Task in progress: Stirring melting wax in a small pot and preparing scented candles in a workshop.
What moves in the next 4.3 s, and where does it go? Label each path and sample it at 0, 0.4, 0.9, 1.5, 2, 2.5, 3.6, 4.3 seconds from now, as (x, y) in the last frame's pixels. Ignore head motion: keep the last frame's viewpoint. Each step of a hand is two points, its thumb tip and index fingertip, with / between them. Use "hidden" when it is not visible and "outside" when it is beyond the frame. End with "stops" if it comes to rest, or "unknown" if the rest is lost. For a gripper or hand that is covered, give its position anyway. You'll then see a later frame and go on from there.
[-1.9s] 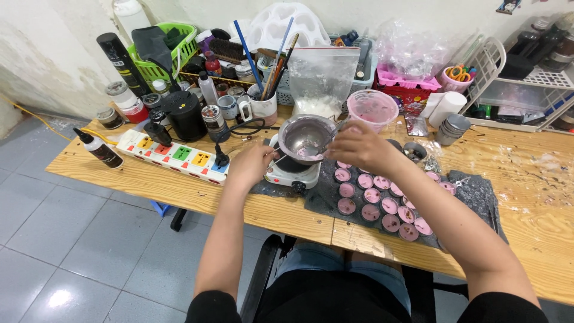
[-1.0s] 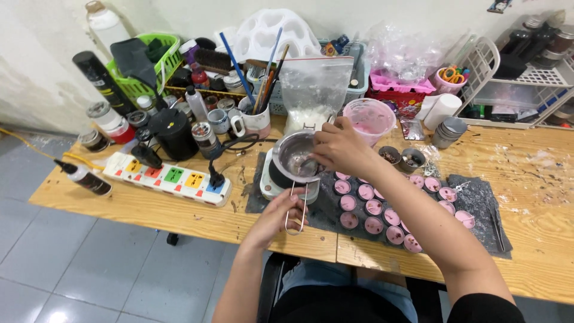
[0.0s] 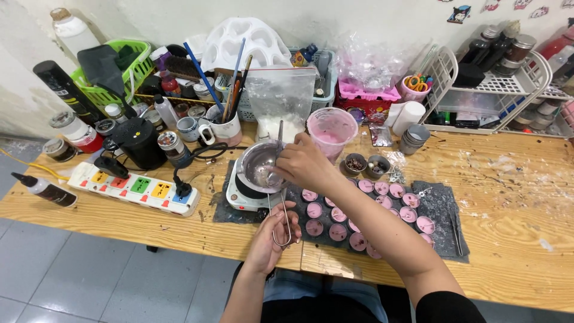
small steel melting pot with wire handle: (265, 167) (265, 168) (271, 166) (276, 158) (272, 161) (284, 158) stops
white paper towel roll: (408, 118) (408, 118) (408, 118) (413, 112) (409, 112) (412, 104) (422, 179) (427, 175)
piece of white paper towel: hidden hidden hidden hidden hidden hidden (377, 156) (383, 172)
left hand: (280, 212)/(293, 206) (275, 214)/(291, 207) (261, 238)/(302, 221) (281, 216)/(298, 215) (244, 234)/(281, 226) (269, 258)/(290, 234) (348, 137)/(350, 132) (379, 157)/(378, 163)
right hand: (272, 171)/(284, 169) (276, 180)/(279, 174) (406, 123)/(414, 114) (417, 111)/(430, 97) (405, 110)/(424, 101) (404, 106)/(424, 89) (438, 157)/(406, 155) (435, 160)/(408, 157)

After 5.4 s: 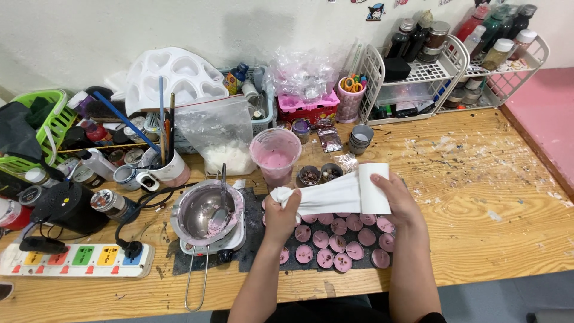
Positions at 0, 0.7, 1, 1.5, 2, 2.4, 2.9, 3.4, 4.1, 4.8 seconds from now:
white paper towel roll: (374, 188) (360, 123) (349, 111) (351, 120) stops
piece of white paper towel: (321, 196) (313, 205) (305, 195) (311, 204) (326, 197) (320, 196) (308, 191) (307, 197) (298, 203) (298, 199)
left hand: (298, 192)/(302, 198) (325, 202)/(327, 203) (320, 198)/(321, 201) (306, 200)/(313, 203) (328, 210)/(333, 185) (315, 198)/(317, 188) (299, 196)/(315, 195) (300, 197)/(314, 181) (294, 198)/(317, 192) (291, 194)/(308, 186)
right hand: (372, 176)/(365, 170) (355, 120)/(369, 98) (345, 120)/(354, 97) (323, 204)/(310, 185) (330, 207)/(325, 193) (323, 206)/(320, 202) (314, 208)/(309, 201) (314, 208)/(310, 196) (303, 215)/(296, 199) (304, 218)/(299, 201)

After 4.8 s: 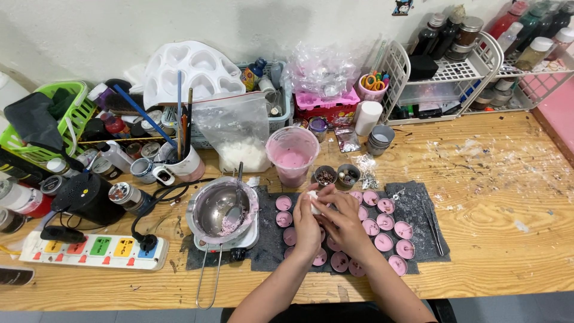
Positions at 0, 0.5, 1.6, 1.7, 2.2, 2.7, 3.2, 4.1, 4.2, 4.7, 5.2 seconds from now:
small steel melting pot with wire handle: (222, 210) (222, 210) (222, 210) (222, 210) (222, 210) (222, 210) (221, 222) (219, 223) stops
metal spoon: (237, 199) (237, 199) (237, 199) (237, 199) (237, 199) (237, 199) (232, 215) (227, 235) (225, 236) (230, 231) (224, 223)
piece of white paper towel: (314, 201) (327, 192) (331, 138) stops
left hand: (306, 194)/(323, 187) (308, 193)/(319, 180) (321, 198)/(326, 190) (321, 197)/(325, 190) (313, 220)/(317, 213) (225, 273)/(242, 269) (220, 269)/(241, 262) (223, 273)/(244, 265) (223, 271)/(243, 263) (230, 267)/(245, 257) (230, 269)/(246, 258)
right hand: (319, 219)/(315, 202) (335, 206)/(335, 201) (333, 139)/(333, 136) (333, 134)/(336, 133) (339, 127)/(339, 131) (278, 177)/(273, 162) (234, 194)/(233, 195) (238, 236)/(231, 231) (238, 239)/(232, 233) (235, 234)/(233, 229) (233, 230)/(232, 223)

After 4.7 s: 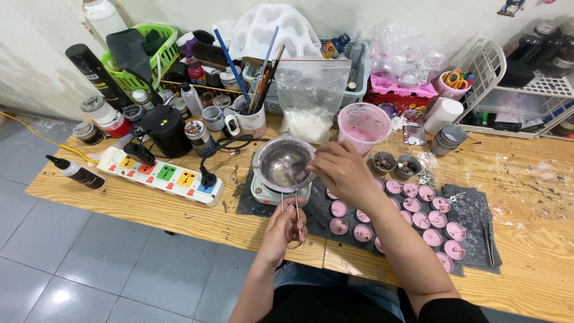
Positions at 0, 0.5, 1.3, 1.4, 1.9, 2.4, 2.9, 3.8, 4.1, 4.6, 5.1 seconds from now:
metal spoon: (301, 170) (295, 164) (306, 155) (301, 151) (305, 157) (297, 160) (298, 176) (293, 179) (285, 181) (293, 174) (302, 168)
left hand: (290, 206)/(303, 202) (290, 208)/(304, 203) (281, 206)/(301, 201) (281, 206)/(302, 202) (282, 208)/(302, 216) (283, 209)/(304, 217) (284, 211)/(306, 218) (285, 212)/(307, 218) (283, 212)/(306, 218) (283, 209)/(306, 213) (285, 204)/(308, 205)
right hand: (308, 173)/(307, 167) (305, 170)/(305, 163) (320, 158)/(317, 156) (326, 154)/(323, 151) (325, 164)/(326, 159) (312, 176)/(311, 168) (305, 180)/(309, 174) (299, 169)/(307, 171) (295, 173)/(295, 171) (300, 169)/(306, 168) (308, 163)/(314, 163)

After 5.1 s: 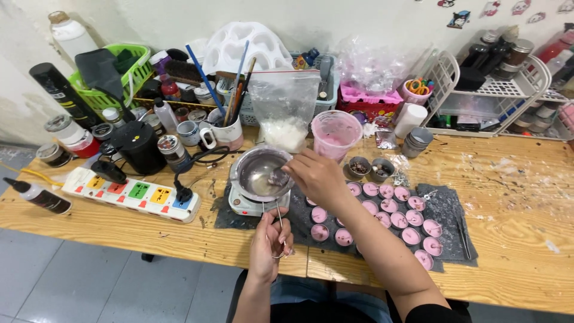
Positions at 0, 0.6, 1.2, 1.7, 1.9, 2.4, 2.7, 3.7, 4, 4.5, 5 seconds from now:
metal spoon: (279, 175) (277, 174) (281, 176) (283, 175) (285, 171) (280, 178) (285, 170) (283, 190) (280, 191) (279, 171) (280, 171)
left hand: (264, 212)/(287, 212) (274, 223)/(264, 208) (291, 201)/(302, 199) (298, 191)/(309, 198) (307, 193)/(311, 197) (285, 196)/(303, 206) (278, 207)/(300, 218) (276, 211)/(299, 223) (277, 210)/(299, 223) (275, 217)/(270, 209) (244, 222)/(237, 198)
right hand: (284, 170)/(290, 169) (288, 172)/(292, 168) (295, 168)/(295, 167) (295, 174)/(293, 170) (294, 169)/(298, 166) (290, 176)/(291, 170) (295, 172)/(298, 166) (293, 183)/(293, 176) (289, 176)/(291, 176) (291, 180)/(289, 171) (294, 183)/(292, 175)

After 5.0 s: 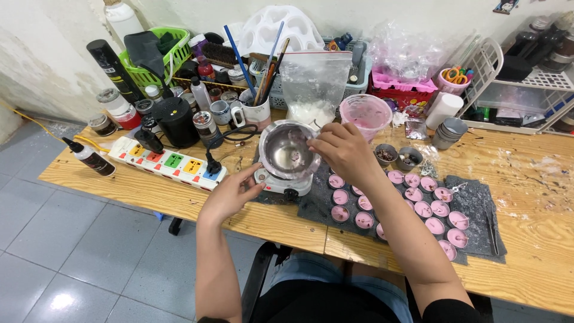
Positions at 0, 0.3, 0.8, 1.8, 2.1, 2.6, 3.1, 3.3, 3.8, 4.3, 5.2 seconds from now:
metal spoon: (302, 138) (303, 155) (302, 152) (307, 145) (304, 148) (300, 144) (302, 141) (305, 142) (302, 146) (305, 152) (305, 156)
left hand: (265, 187)/(260, 166) (269, 190)/(267, 166) (270, 191)/(267, 167) (280, 189)/(270, 170) (286, 190)/(280, 172) (297, 185)/(305, 174) (303, 187)/(326, 190) (304, 188)/(326, 189) (304, 187)/(327, 190) (305, 188)/(327, 190) (309, 191)/(331, 193)
right hand: (314, 151)/(313, 143) (312, 156)/(315, 152) (310, 155)/(309, 149) (318, 145)/(321, 143) (318, 145)/(318, 142) (316, 142)/(313, 137) (316, 147)/(315, 141) (320, 148)/(317, 140) (316, 155)/(314, 148) (317, 155)/(318, 149) (317, 158)/(320, 153)

